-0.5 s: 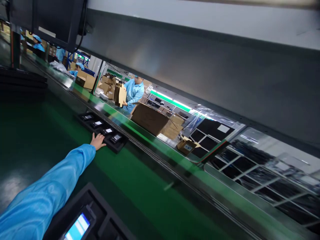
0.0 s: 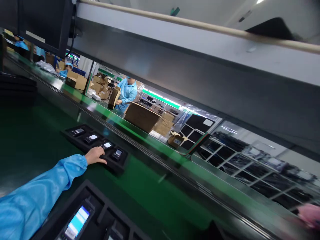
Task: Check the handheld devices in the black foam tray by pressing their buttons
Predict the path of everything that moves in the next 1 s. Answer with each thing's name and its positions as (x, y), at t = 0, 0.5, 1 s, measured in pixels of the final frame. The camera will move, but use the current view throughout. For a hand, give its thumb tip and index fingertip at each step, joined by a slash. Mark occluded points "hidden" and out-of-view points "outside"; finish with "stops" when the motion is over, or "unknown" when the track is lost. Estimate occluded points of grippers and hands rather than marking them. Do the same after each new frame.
black foam tray of handheld devices: (98, 145) (92, 157) (83, 164)
black foam tray of handheld devices: (104, 228) outside outside
left hand: (106, 160)/(103, 155) (101, 182)/(97, 177) (89, 196)/(89, 187)

